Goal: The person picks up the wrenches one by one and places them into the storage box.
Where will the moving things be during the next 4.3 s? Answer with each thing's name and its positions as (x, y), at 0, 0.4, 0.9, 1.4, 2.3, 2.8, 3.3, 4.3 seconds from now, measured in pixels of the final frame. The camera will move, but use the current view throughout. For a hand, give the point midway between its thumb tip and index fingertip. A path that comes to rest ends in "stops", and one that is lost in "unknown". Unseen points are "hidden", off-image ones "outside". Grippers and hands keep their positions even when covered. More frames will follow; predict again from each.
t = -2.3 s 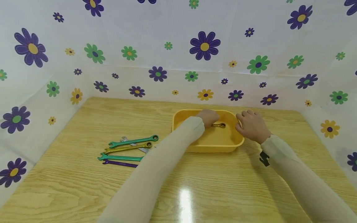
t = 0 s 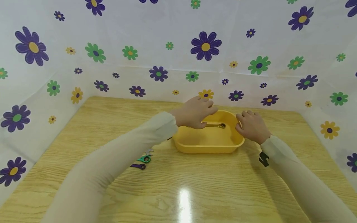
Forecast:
left hand: (202, 118) (186, 115) (164, 116) (146, 126) (137, 135) (137, 136) stops

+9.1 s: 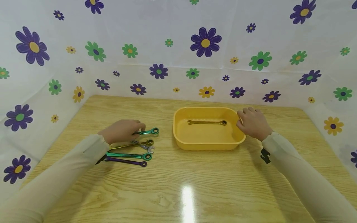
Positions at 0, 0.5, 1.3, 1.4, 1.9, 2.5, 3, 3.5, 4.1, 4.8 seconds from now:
green ratchet wrench: (135, 133) (136, 130) (140, 125) (142, 124) (151, 115) (171, 110) (182, 110) (190, 110) (196, 112) (203, 113)
left hand: (138, 134) (139, 130) (142, 126) (143, 125) (151, 117) (169, 112) (179, 112) (186, 112) (192, 113) (198, 114)

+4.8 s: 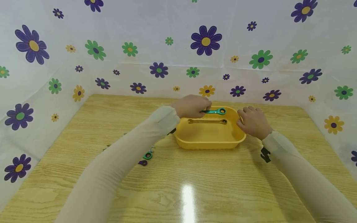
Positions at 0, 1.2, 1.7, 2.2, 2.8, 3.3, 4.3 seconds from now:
green ratchet wrench: (203, 111) (210, 114) (212, 116) stops
left hand: (198, 113) (204, 116) (206, 117) stops

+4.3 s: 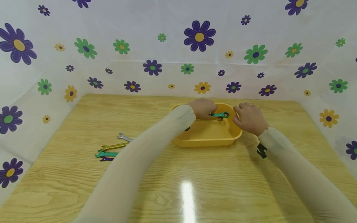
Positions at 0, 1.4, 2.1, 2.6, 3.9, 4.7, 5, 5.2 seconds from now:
green ratchet wrench: (209, 115) (207, 118) (205, 119) (205, 121) stops

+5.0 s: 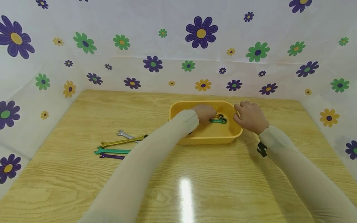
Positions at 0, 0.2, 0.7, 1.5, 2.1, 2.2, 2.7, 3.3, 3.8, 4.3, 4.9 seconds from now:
left hand: (202, 119) (202, 119) (202, 118) (210, 116) (211, 113) (211, 112) (204, 113) (192, 114) (175, 119) (153, 124) (140, 130)

